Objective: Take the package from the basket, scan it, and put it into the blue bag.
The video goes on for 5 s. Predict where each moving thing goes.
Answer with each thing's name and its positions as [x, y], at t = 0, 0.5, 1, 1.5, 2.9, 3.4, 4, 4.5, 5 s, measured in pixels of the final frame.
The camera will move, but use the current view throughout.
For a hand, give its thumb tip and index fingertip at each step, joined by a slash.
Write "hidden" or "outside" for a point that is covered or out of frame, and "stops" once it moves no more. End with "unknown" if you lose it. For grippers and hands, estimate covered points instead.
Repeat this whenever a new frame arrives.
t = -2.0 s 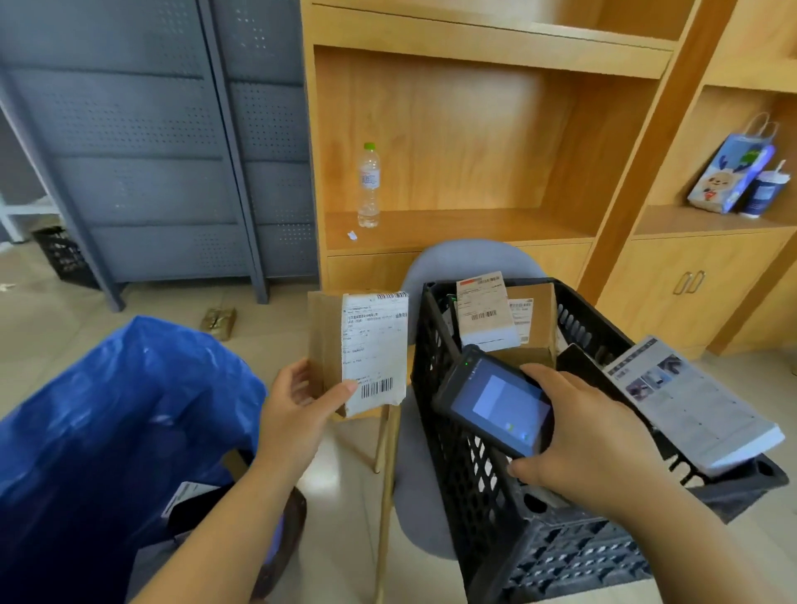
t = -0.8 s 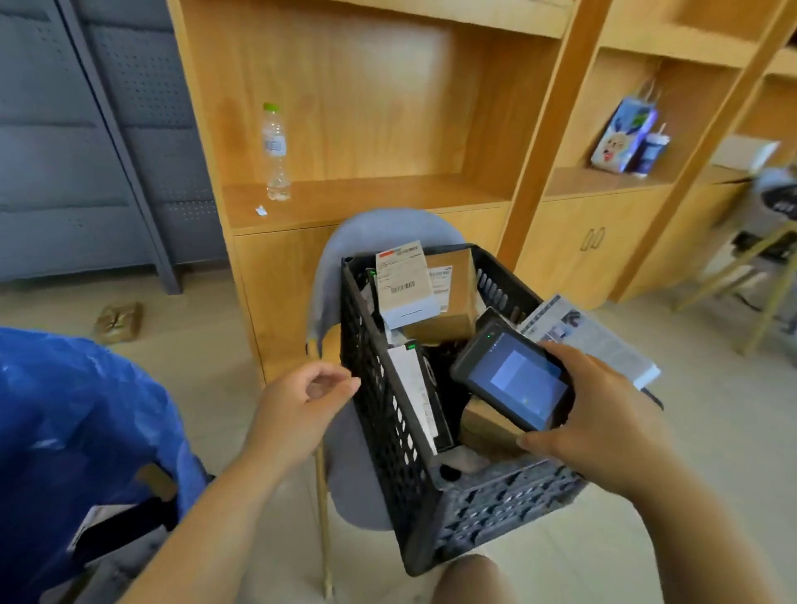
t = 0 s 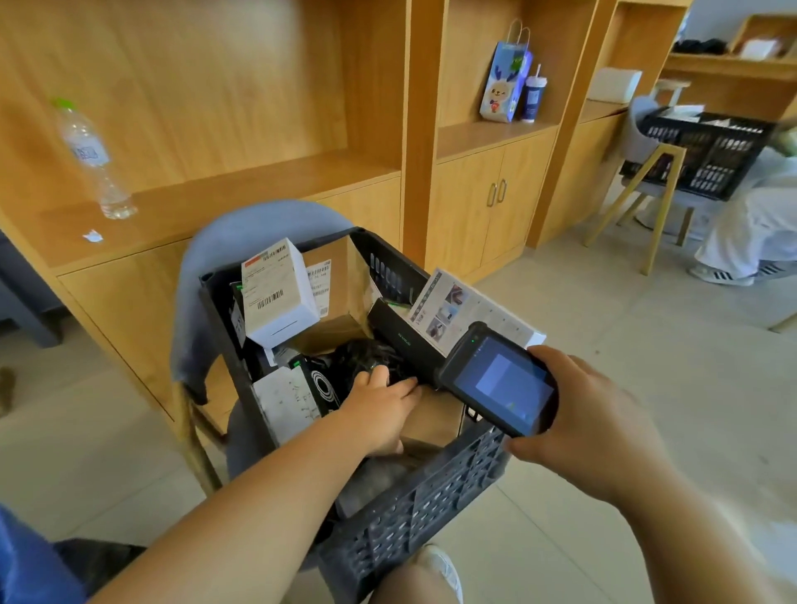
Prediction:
black handheld scanner: [501, 381] [502, 382] [513, 376] [492, 372] [492, 386] [435, 395] [405, 412] [381, 413] [360, 430]
small cardboard box with torn barcode label: [430, 420] [422, 428] [394, 413] [331, 327] [364, 365] [240, 390] [246, 390] [183, 359] [160, 371]
left hand: [404, 442]/[424, 378] [401, 453]/[414, 401] [379, 446]/[397, 363] [340, 389]/[297, 290] [351, 404]/[305, 315] [203, 450]/[210, 364] [221, 390]/[183, 370] [198, 397]/[88, 341] [185, 414]/[77, 353]
right hand: [506, 448]/[523, 352] [509, 445]/[525, 352] [518, 439]/[536, 347] [495, 445]/[518, 347] [496, 457]/[518, 362] [438, 472]/[463, 363] [409, 496]/[434, 372] [390, 498]/[404, 368] [376, 508]/[384, 374]

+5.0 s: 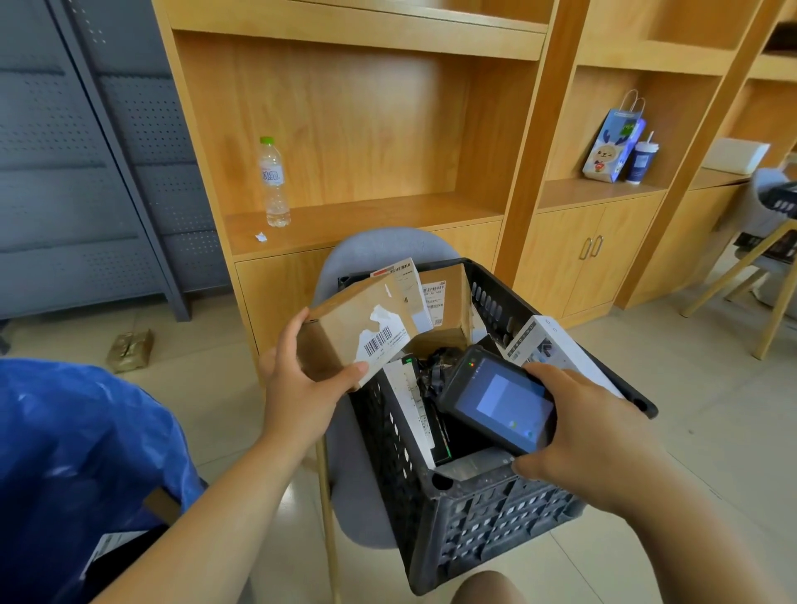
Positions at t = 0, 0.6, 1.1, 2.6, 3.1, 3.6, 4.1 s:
black handheld scanner: [498, 401] [307, 419] [336, 423] [596, 384] [610, 382] [611, 392] [604, 391]
small cardboard box with torn barcode label: [365, 326] [122, 481] hidden hidden hidden hidden hidden
black plastic mailer bag: [436, 374] [436, 374] [436, 374] [476, 377] [511, 377] [482, 414] [495, 412]
left hand: [363, 365]/[308, 306] [135, 506]/[55, 462] [163, 521]/[151, 516] [461, 358]/[459, 346] [489, 402]/[527, 364] [476, 392]/[446, 347] [473, 373]/[461, 368]
right hand: [508, 462]/[520, 363] [317, 491]/[331, 379] [342, 498]/[359, 382] [592, 436]/[621, 364] [604, 438]/[634, 367] [607, 446]/[639, 374] [598, 443]/[634, 373]

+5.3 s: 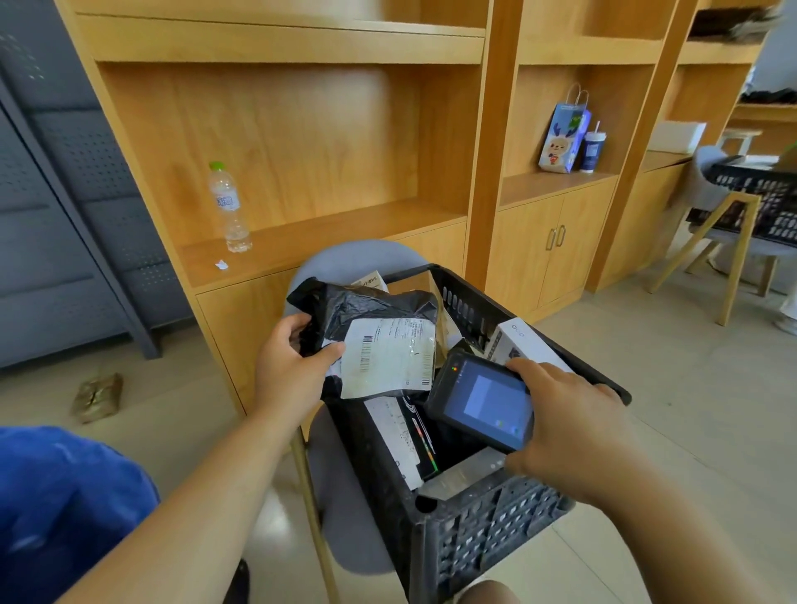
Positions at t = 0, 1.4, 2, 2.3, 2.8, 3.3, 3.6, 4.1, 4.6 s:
black handheld scanner: [483, 401] [339, 422] [592, 363] [634, 358] [648, 375] [647, 372] [629, 365] [561, 379] [550, 383]
long white box with product pictures: [523, 346] [523, 346] [523, 346] [547, 372] [532, 386] [524, 380] [498, 376] [448, 351] [422, 355]
left hand: [339, 340]/[310, 310] [201, 495]/[190, 492] [490, 369]/[483, 359] [542, 357]/[527, 316] [547, 379]/[522, 359] [519, 367]/[514, 358] [490, 356]/[443, 316] [446, 360]/[414, 315] [421, 360]/[383, 316]
right hand: [497, 452]/[500, 354] [352, 499]/[362, 384] [591, 419]/[617, 350] [630, 406]/[659, 345] [643, 421]/[671, 364] [645, 419]/[670, 361] [631, 414]/[653, 352] [579, 428]/[580, 342] [563, 435]/[568, 342]

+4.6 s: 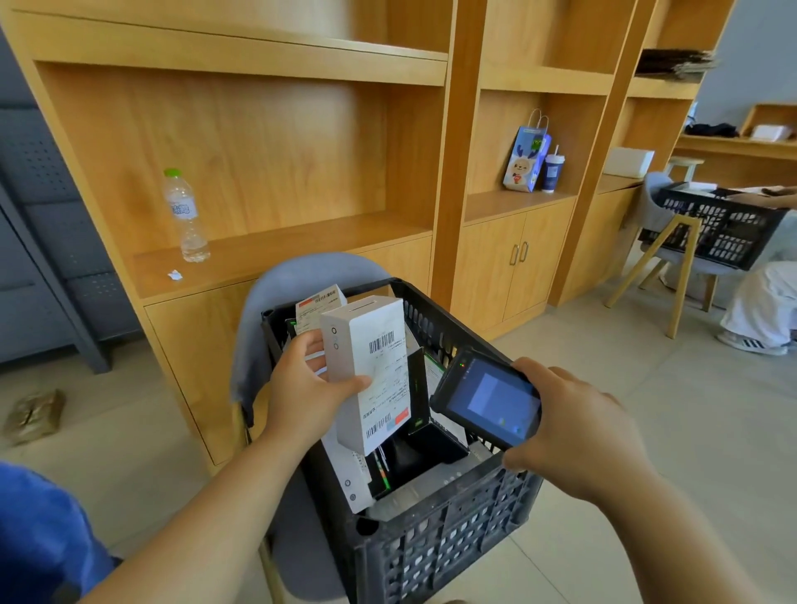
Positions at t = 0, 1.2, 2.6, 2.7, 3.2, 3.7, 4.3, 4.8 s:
black handheld scanner: [489, 400] [102, 500] [434, 334] [435, 336] [448, 342] [440, 366] [417, 383] [267, 426]
long white box with product pictures: [367, 372] outside hidden hidden hidden hidden hidden hidden
white box with red-striped shipping label: [318, 309] [318, 309] [337, 320] [344, 320] [374, 318] [334, 296] [291, 299] [114, 426]
left hand: [368, 377]/[331, 333] outside [355, 323]/[312, 332] [364, 326]/[322, 333] [367, 340]/[352, 325] [330, 345]/[307, 315] [294, 358]/[267, 325] [87, 484]/[76, 473]
right hand: [500, 452]/[508, 359] [120, 585]/[134, 454] [434, 371]/[452, 313] [434, 373]/[453, 316] [450, 379]/[468, 318] [444, 414]/[460, 336] [425, 435]/[438, 349] [276, 489]/[287, 389]

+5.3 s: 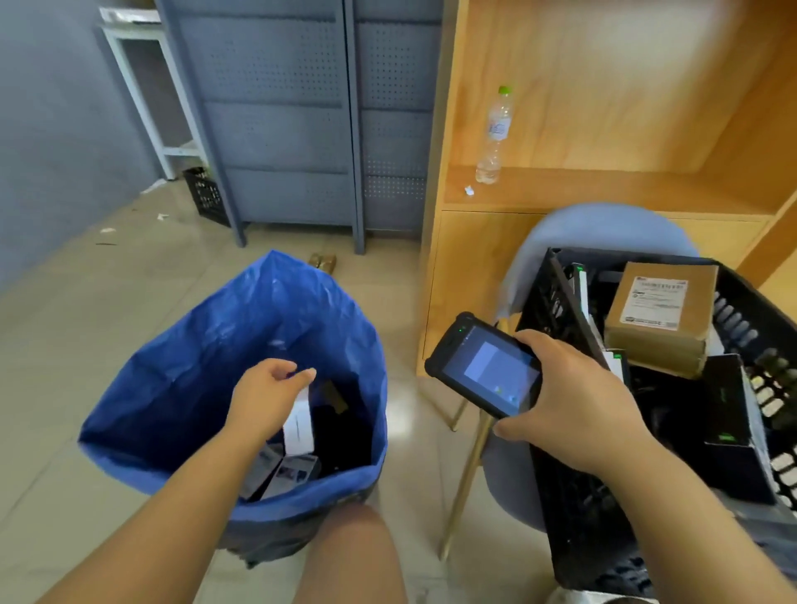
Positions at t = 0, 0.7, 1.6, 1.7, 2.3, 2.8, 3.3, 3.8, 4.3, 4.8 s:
black handheld scanner: [486, 367] [770, 383] outside outside outside outside outside [764, 360] [481, 355] [605, 352]
larger brown cardboard box: [660, 316] [660, 316] [699, 321] [712, 335] [750, 340] [764, 288] [733, 269] [634, 258] [297, 347] [295, 450]
left hand: [311, 368]/[299, 368] [588, 335]/[580, 328] [707, 352]/[653, 322] [709, 357]/[674, 328] [757, 360]/[703, 332] [745, 333]/[692, 284] [711, 329]/[651, 277] [588, 318]/[528, 271] [311, 363]/[280, 354] [421, 369]/[413, 371]
right hand: [492, 432]/[507, 338] [752, 443]/outside outside outside outside outside outside [740, 427]/outside [484, 417]/[505, 332] [594, 418]/[641, 334]

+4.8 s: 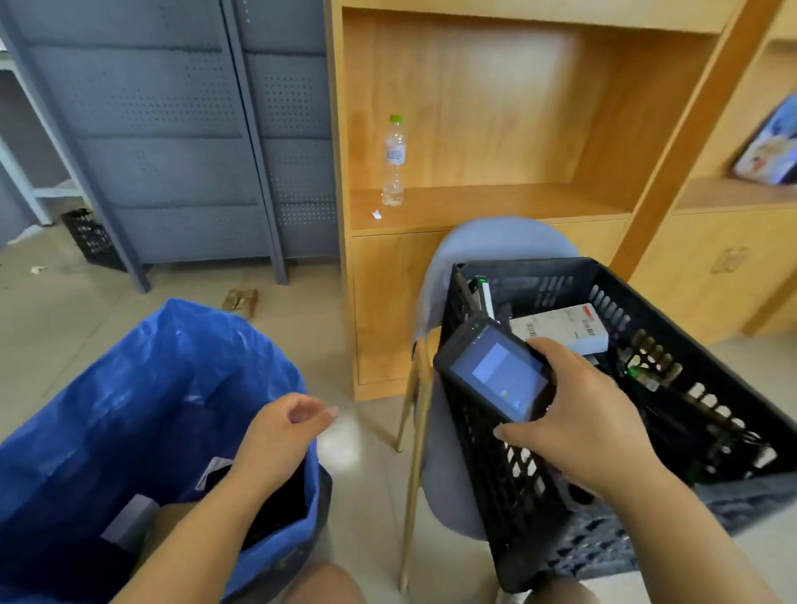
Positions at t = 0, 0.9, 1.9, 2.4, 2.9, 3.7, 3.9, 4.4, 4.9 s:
black handheld scanner: [496, 369] [687, 374] [722, 393] [663, 406] [645, 416] [429, 398] [397, 407] [528, 389] [663, 368]
slim black cable box with white label: hidden [541, 416] [574, 315] [530, 311] [529, 310] [250, 425] [200, 499] hidden hidden
left hand: [335, 411]/[327, 414] [553, 371]/[522, 358] [563, 303]/[572, 306] [489, 348]/[477, 311] [489, 348]/[478, 312] [210, 442]/[206, 431] [205, 466]/[189, 464] [373, 403]/[370, 400] [520, 331]/[513, 321]
right hand: [494, 434]/[523, 347] [677, 420]/[722, 359] [705, 446]/[763, 377] [653, 462]/[698, 378] [649, 476]/[680, 381] [437, 465]/[451, 368] [405, 481]/[415, 379] [528, 455]/[552, 360] [653, 419]/[693, 346]

